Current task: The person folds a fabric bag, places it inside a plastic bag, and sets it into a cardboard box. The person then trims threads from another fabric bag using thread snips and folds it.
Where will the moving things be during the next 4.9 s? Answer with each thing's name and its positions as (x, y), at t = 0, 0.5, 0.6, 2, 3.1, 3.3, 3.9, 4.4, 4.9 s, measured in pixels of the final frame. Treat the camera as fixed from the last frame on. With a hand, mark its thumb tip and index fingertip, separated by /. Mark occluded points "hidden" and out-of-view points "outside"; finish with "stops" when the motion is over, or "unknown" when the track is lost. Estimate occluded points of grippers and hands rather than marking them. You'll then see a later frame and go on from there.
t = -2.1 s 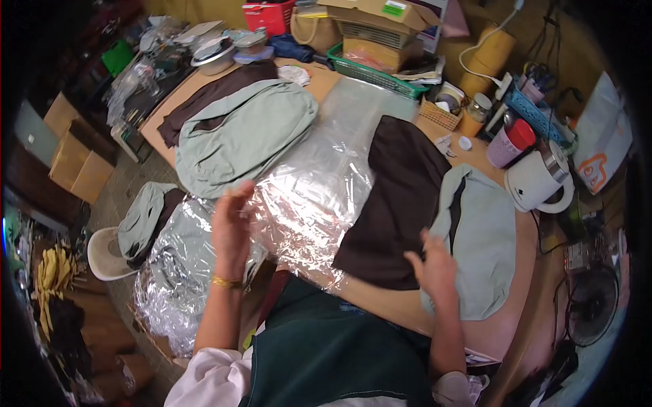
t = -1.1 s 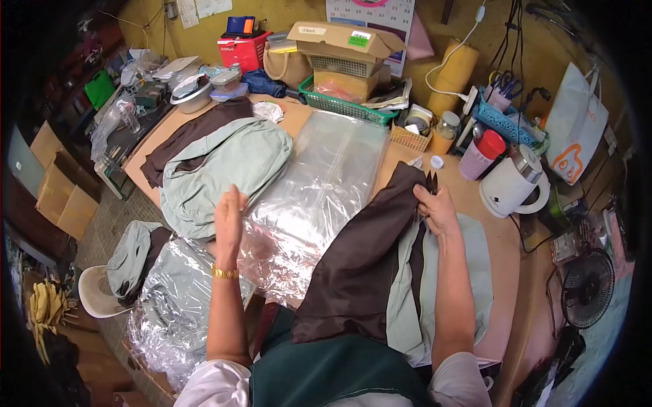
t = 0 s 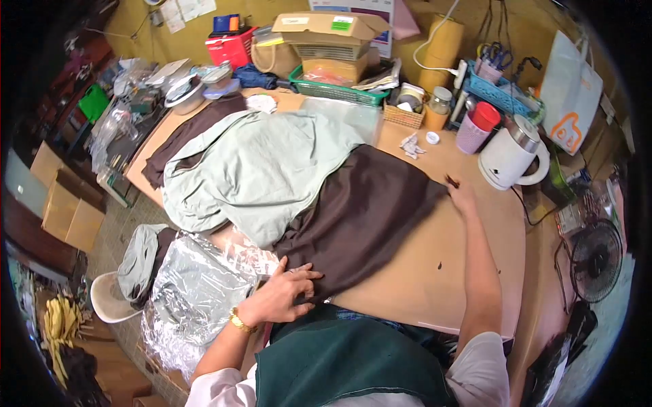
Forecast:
pale green fabric bag with brown lining: (326, 198) (317, 196) (318, 195) (301, 218) (344, 193) (352, 196) (352, 184) (331, 261) (360, 245)
left hand: (309, 309)/(303, 300) (280, 256)/(280, 260) (256, 236)/(260, 241) (347, 273)/(348, 276) (392, 286)/(399, 276) (393, 305)/(402, 289) (390, 269)/(397, 258) (317, 239)/(308, 229) (310, 222)/(299, 211)
right hand: (446, 182)/(450, 177) (430, 186)/(435, 189) (430, 182)/(433, 185) (369, 279)/(358, 261) (340, 210)/(340, 190) (348, 188)/(348, 169) (367, 197)/(363, 181) (382, 304)/(380, 291) (423, 238)/(429, 230)

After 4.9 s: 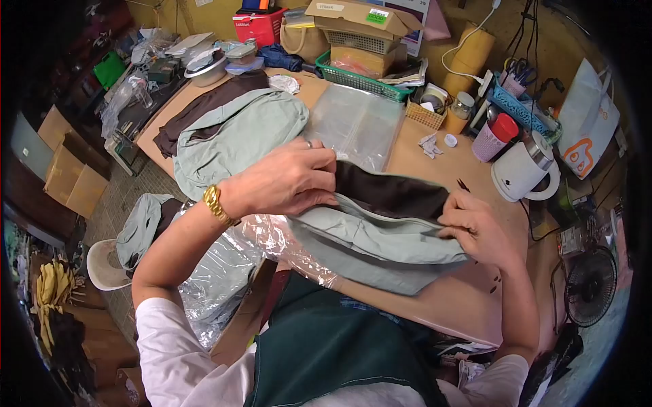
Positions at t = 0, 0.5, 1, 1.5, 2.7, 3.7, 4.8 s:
pale green fabric bag with brown lining: (382, 232) (384, 277) (376, 159) (361, 199) (368, 196) (374, 215) (391, 210)
left hand: (337, 203)/(327, 191) (312, 282)/(305, 250) (311, 176)/(323, 124) (328, 235)/(322, 209) (226, 246)/(217, 240) (349, 254)/(347, 241) (404, 216)/(405, 207)
right hand: (441, 234)/(447, 226) (460, 281)/(465, 275) (456, 194)/(461, 177) (420, 249)/(424, 223) (397, 262)/(407, 238) (403, 276)/(417, 256) (363, 283)/(375, 258)

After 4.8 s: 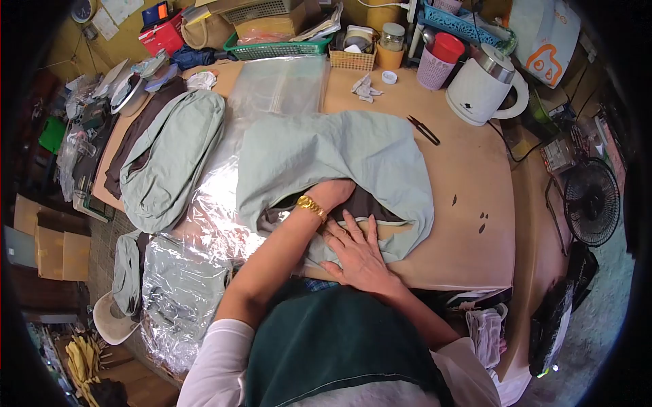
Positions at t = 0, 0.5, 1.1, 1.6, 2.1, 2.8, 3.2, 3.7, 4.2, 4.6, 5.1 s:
pale green fabric bag with brown lining: (336, 173) (337, 186) (350, 173) (337, 183) (329, 205) (331, 218) (331, 212) (331, 156) (329, 162) (331, 156) (330, 166)
left hand: (352, 175)/(352, 165) (277, 242)/(270, 233) (313, 246)/(303, 243) (284, 252)/(274, 251) (238, 178)/(230, 157) (247, 189)/(243, 180) (230, 173)/(225, 171) (280, 234)/(270, 207) (289, 205)/(280, 201) (350, 192)/(336, 194) (345, 220)/(331, 216)
right hand: (325, 264)/(328, 233) (362, 249)/(358, 229) (318, 246)/(319, 237) (407, 197)/(402, 192) (425, 146)/(426, 139) (410, 173)/(417, 172) (443, 150)/(441, 148) (394, 227)/(398, 221) (409, 203)/(413, 212) (409, 221)/(404, 225) (387, 213)/(383, 214)

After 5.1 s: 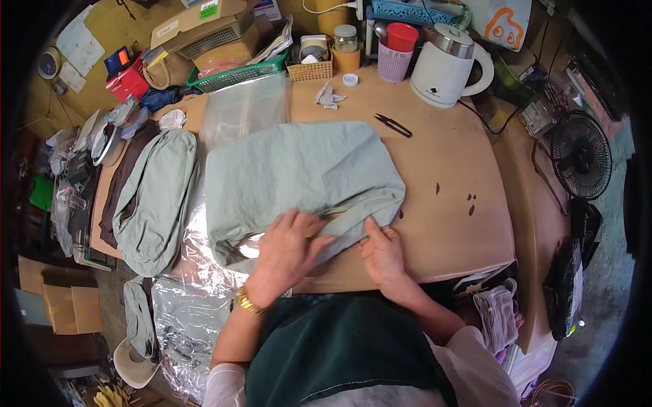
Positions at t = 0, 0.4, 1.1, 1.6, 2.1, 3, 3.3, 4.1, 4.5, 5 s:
pale green fabric bag with brown lining: (303, 183) (285, 178) (286, 180) (300, 173) (301, 177) (280, 182) (290, 176) (317, 202) (324, 199) (279, 91)
left hand: (325, 234)/(310, 232) (357, 199)/(347, 202) (359, 231)/(331, 230) (323, 254)/(298, 254) (325, 252)/(301, 256) (283, 246)/(298, 241) (252, 234)/(262, 216) (219, 207)/(213, 192) (236, 190)/(238, 191) (136, 117)/(136, 115)
right hand: (368, 217)/(364, 219) (371, 216)/(361, 215) (370, 206)/(359, 200) (370, 189)/(367, 187) (361, 197)/(361, 184) (319, 204)/(324, 206) (313, 221)/(321, 220) (413, 120)/(407, 114) (376, 127)/(375, 125) (452, 20)/(446, 18)

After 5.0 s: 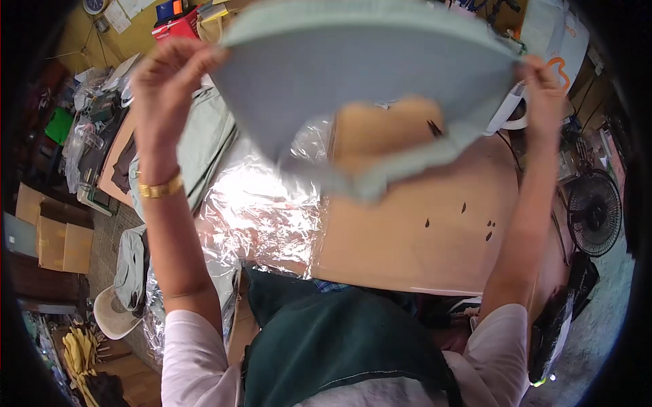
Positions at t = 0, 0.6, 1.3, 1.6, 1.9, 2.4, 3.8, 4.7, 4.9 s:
pale green fabric bag with brown lining: (367, 76) (351, 188) (346, 188) (344, 191) (347, 185) (351, 191) (342, 206) (357, 200) (356, 198)
left hand: (214, 53)/(213, 50) (268, 229)/(257, 212) (257, 224)/(265, 212) (264, 226)/(264, 214) (277, 224)/(277, 215) (262, 197)/(254, 185) (269, 232)/(266, 236) (265, 182)/(262, 200) (261, 182)/(258, 200)
right hand: (522, 63)/(517, 58) (451, 227)/(455, 223) (427, 233)/(428, 227) (426, 230)/(428, 227) (427, 229)/(429, 227) (468, 193)/(474, 190) (441, 189)/(440, 197) (428, 227)/(429, 227) (421, 223)/(418, 229)

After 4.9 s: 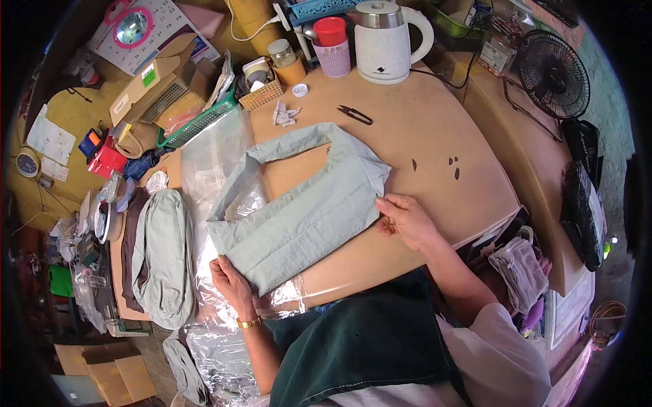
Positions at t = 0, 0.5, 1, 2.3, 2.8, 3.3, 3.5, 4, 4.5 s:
pale green fabric bag with brown lining: (303, 222) (304, 229) (306, 234) (306, 228) (311, 220) (297, 231) (293, 224) (293, 238) (323, 218)
left hand: (219, 256)/(228, 270) (221, 257)/(229, 271) (213, 266)/(225, 276) (264, 256)/(237, 232) (217, 252)/(220, 262) (317, 302)/(286, 273) (316, 303)/(283, 273) (290, 294)/(274, 271) (383, 189)/(374, 187)
right hand: (372, 209)/(375, 215) (389, 195)/(381, 197) (404, 195)/(410, 189) (408, 185)/(422, 160) (362, 194)/(356, 161) (238, 247)/(243, 237) (239, 237)/(246, 235) (349, 175)/(352, 166) (413, 224)/(418, 219)

